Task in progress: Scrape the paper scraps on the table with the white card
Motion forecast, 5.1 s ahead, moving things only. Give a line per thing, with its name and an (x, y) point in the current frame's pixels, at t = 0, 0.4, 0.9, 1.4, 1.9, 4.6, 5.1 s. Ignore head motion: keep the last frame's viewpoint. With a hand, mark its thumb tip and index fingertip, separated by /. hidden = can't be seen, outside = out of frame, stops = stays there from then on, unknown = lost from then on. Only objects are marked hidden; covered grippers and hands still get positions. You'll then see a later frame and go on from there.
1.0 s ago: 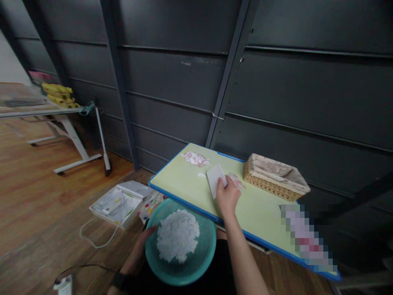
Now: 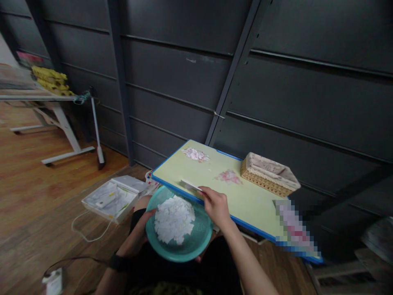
white card: (191, 188) (196, 186) (216, 166) (213, 169) (199, 196) (205, 157) (209, 161)
teal plastic basin: (179, 223) (180, 222) (181, 226) (180, 224) (181, 225) (184, 243) (178, 245)
right hand: (202, 193)/(197, 190) (207, 194)/(202, 190) (222, 171)/(221, 169) (220, 173)/(218, 172) (209, 197)/(207, 193) (211, 155)/(210, 154) (216, 157)/(216, 156)

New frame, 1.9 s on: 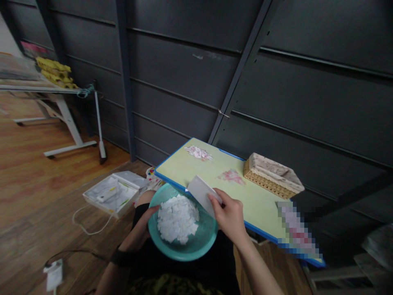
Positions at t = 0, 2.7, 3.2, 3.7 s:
white card: (203, 194) (208, 155) (212, 159) (216, 161)
teal plastic basin: (182, 222) (185, 240) (179, 241) (176, 238)
left hand: (160, 207)/(166, 205) (167, 220)/(168, 224) (164, 222)/(164, 223) (160, 218)/(160, 223)
right hand: (213, 195)/(210, 191) (215, 153)/(214, 153) (220, 155)/(219, 155) (224, 157)/(224, 157)

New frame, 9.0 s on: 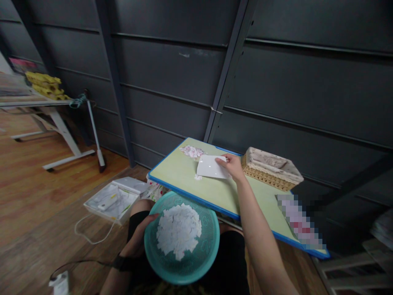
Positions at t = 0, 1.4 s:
white card: (212, 166) (193, 188)
right hand: (217, 160)/(219, 161) (204, 189)/(204, 192)

